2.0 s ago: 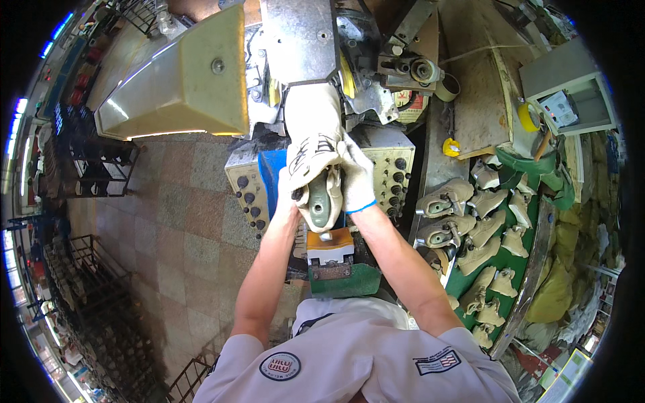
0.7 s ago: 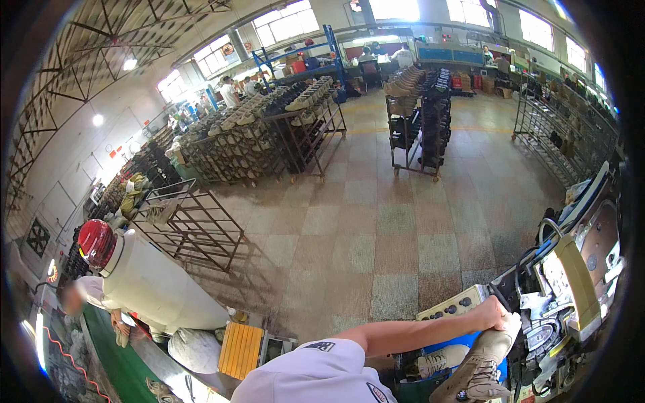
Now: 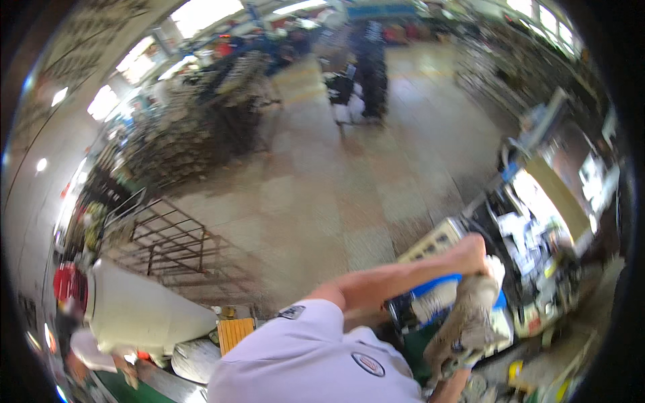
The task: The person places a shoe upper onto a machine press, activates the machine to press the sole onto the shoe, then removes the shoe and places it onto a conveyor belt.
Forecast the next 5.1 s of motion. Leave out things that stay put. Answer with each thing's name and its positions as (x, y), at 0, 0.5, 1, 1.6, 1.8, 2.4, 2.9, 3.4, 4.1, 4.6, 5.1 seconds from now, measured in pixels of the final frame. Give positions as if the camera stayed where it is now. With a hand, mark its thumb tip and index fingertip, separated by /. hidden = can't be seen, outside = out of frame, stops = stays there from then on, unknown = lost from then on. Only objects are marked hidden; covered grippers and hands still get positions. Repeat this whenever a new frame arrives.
beige lace-up boot on a last: (468, 317) (471, 310) (500, 283) (494, 277) (493, 275) (493, 278) (496, 280) (499, 293) stops
beige lace-up boot on a last: (435, 299) (435, 299) (435, 299) hidden hidden hidden hidden (433, 301) (475, 334) outside outside
left hand: (485, 272)/(471, 262) (495, 265)/(494, 263) (505, 252)/(506, 250) (500, 272)/(506, 271) (495, 272)/(501, 271) (495, 279)/(501, 281) (499, 278)/(502, 280) (424, 316)/(422, 296) (462, 321)/(468, 315) outside outside
right hand: (488, 315)/(485, 307) (498, 311)/(498, 300) (526, 287)/(526, 278) (519, 284)/(517, 279) (517, 286)/(513, 278) (517, 287)/(512, 280) (521, 289)/(513, 284) (487, 383)/(487, 374) (517, 344)/(513, 315) outside outside

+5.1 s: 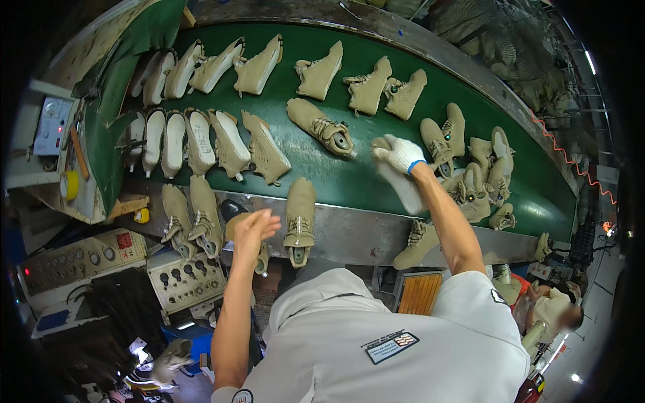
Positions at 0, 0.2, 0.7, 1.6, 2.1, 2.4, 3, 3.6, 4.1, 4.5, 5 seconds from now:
beige lace-up boot on a last: (167, 333) (167, 333) (167, 333) (167, 333) hidden hidden hidden (234, 325) (234, 398) (207, 375) (209, 304)
beige lace-up boot on a last: (321, 127) (317, 125) (278, 161) (178, 362) (167, 371) (167, 370) (166, 374) (170, 378) stops
left hand: (266, 210)/(271, 212) (269, 214)/(271, 214) (239, 178)/(224, 175) (170, 374)/(171, 372) (168, 380)/(166, 375) (174, 373)/(168, 366) (172, 374)/(168, 366) (240, 322)/(245, 328) outside (198, 398)/(188, 379) (184, 321)/(182, 278)
right hand: (373, 155)/(379, 137) (340, 155)/(358, 121) (303, 183)/(308, 156) (162, 355)/(160, 352) (155, 363)/(152, 358) (157, 358)/(157, 354) (157, 355)/(162, 354) (164, 316)/(166, 306) (178, 378)/(179, 362) (182, 387)/(174, 372) (191, 320)/(169, 274)

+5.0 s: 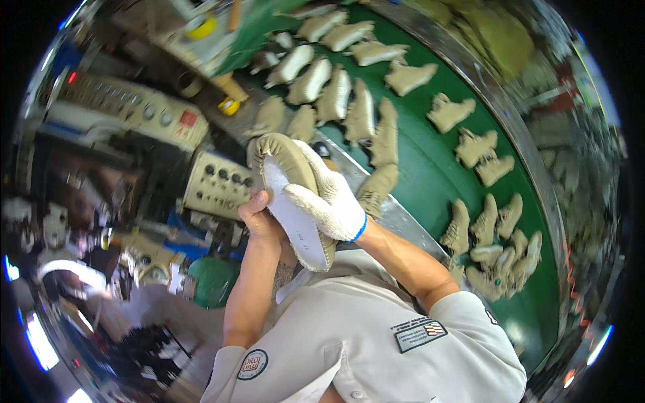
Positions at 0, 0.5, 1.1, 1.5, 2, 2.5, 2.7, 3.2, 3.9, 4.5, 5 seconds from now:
beige lace-up boot on a last: (292, 201) (426, 170) (447, 181) stops
beige lace-up boot on a last: (145, 261) (145, 261) (145, 261) (145, 261) (145, 261) (145, 261) (145, 261) hidden hidden (224, 271) (211, 296)
beige lace-up boot on a last: (494, 168) (494, 168) (491, 171) (500, 172) (326, 171) (176, 252) (154, 259) (140, 256) (137, 258) (141, 266) (141, 266)
left hand: (263, 196)/(281, 163) (384, 167)/(379, 168) (353, 165)/(346, 163) (348, 159)/(343, 159) (279, 146)/(286, 141) (159, 255)/(159, 249) (150, 271)/(146, 264) (147, 261)/(149, 251) (155, 256)/(157, 244) (235, 266)/(238, 269) (225, 295)/(212, 298)
right hand: (293, 193)/(298, 142) (435, 132)/(446, 142) (489, 171)/(491, 177) (491, 180)/(487, 172) (335, 176)/(325, 161) (186, 222)/(182, 218) (161, 229)/(156, 231) (154, 226)/(148, 231) (146, 236)/(149, 232) (196, 196)/(202, 188) (198, 231)/(200, 215)

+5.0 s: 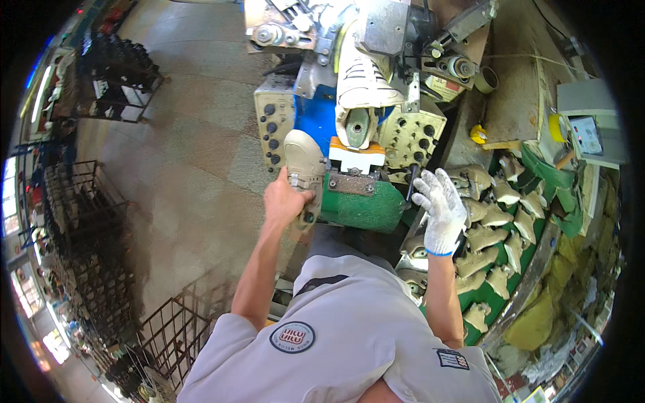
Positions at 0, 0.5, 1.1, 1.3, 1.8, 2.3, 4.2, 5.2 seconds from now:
beige lace-up boot on a last: (304, 176) (455, 214) (510, 278) (513, 296) (451, 318) (409, 313) hidden hidden
beige lace-up boot on a last: (460, 340) (460, 340) (460, 340) (460, 340) (460, 340) (460, 340) (386, 208) (369, 85)
left hand: (309, 192)/(290, 170) (435, 240)/(435, 182) (512, 285)/(521, 251) (514, 282)/(516, 265) (466, 309)/(471, 293) (446, 304)/(448, 294) (372, 154)/(370, 152) (322, 74)/(315, 57)
right hand: (439, 188)/(438, 171) (446, 226)/(448, 177) (492, 276)/(510, 268) (497, 290)/(513, 284) (457, 321)/(453, 310) (409, 315)/(410, 323) (337, 158)/(329, 141) (392, 83)/(380, 71)

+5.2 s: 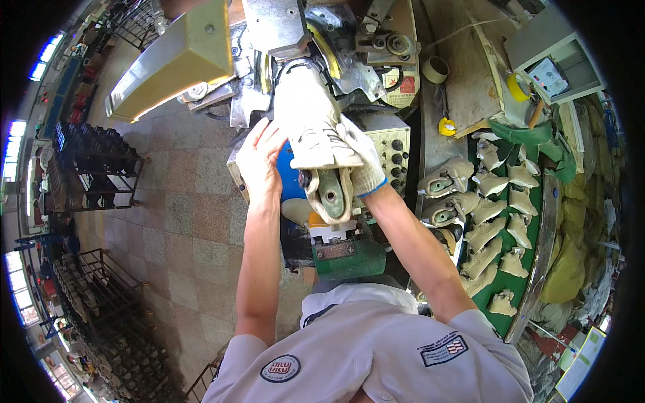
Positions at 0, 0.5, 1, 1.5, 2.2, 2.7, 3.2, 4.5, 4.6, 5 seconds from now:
beige lace-up boot on a last: (297, 212) hidden hidden hidden (309, 214) (312, 228) (485, 250) (491, 354) stops
beige lace-up boot on a last: (317, 141) (309, 127) (312, 126) (311, 132) (315, 135) (315, 135) hidden hidden hidden hidden
beige lace-up boot on a last: (482, 281) (482, 281) (482, 281) (482, 281) (482, 281) (482, 281) (482, 281) (490, 284) (502, 283) (508, 251)
left hand: (276, 138)/(266, 121) (299, 144)/(307, 135) (309, 146)/(314, 137) (304, 144)/(311, 136) (325, 225)/(317, 229) (319, 258)/(292, 229) (479, 221)/(476, 215) (458, 269)/(451, 267) (459, 265)/(453, 262) (482, 233)/(499, 204)
right hand: (340, 125)/(327, 114) (333, 120)/(322, 115) (338, 118)/(324, 122) (335, 120)/(323, 126) (429, 193)/(422, 179) (339, 246)/(356, 189) (495, 248)/(497, 229) (477, 291)/(489, 291) (491, 296)/(507, 291) (492, 272)/(516, 246)

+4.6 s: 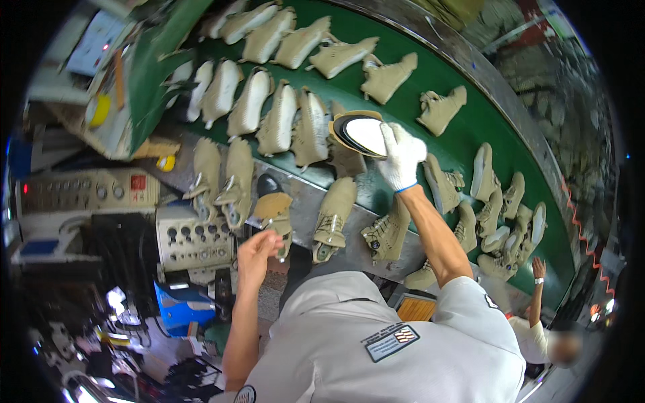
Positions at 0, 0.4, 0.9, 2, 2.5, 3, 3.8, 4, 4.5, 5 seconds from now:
beige lace-up boot on a last: hidden hidden hidden hidden hidden hidden (204, 371) (189, 354) (425, 197) (473, 184)
beige lace-up boot on a last: (358, 139) (194, 265) (165, 331) (145, 333) (147, 337) (147, 337) (147, 337) (147, 337) hidden hidden
beige lace-up boot on a last: (310, 129) (310, 129) (310, 129) (310, 129) (310, 129) (310, 129) (310, 129) (310, 129) (310, 129) (359, 147)
left hand: (273, 236)/(276, 231) (183, 280)/(155, 250) (154, 330)/(151, 324) (157, 329)/(155, 321) (186, 314)/(188, 308) (236, 285)/(238, 284) (203, 375)/(202, 365) (179, 352)/(176, 333) (288, 243)/(283, 230) (276, 249)/(277, 244)
right hand: (380, 154)/(384, 127) (237, 265)/(200, 231) (154, 314)/(159, 307) (142, 312)/(143, 312) (151, 296)/(150, 287) (175, 284)/(174, 268) (168, 357)/(169, 354) (171, 339)/(169, 331) (399, 167)/(411, 171) (353, 149)/(366, 137)

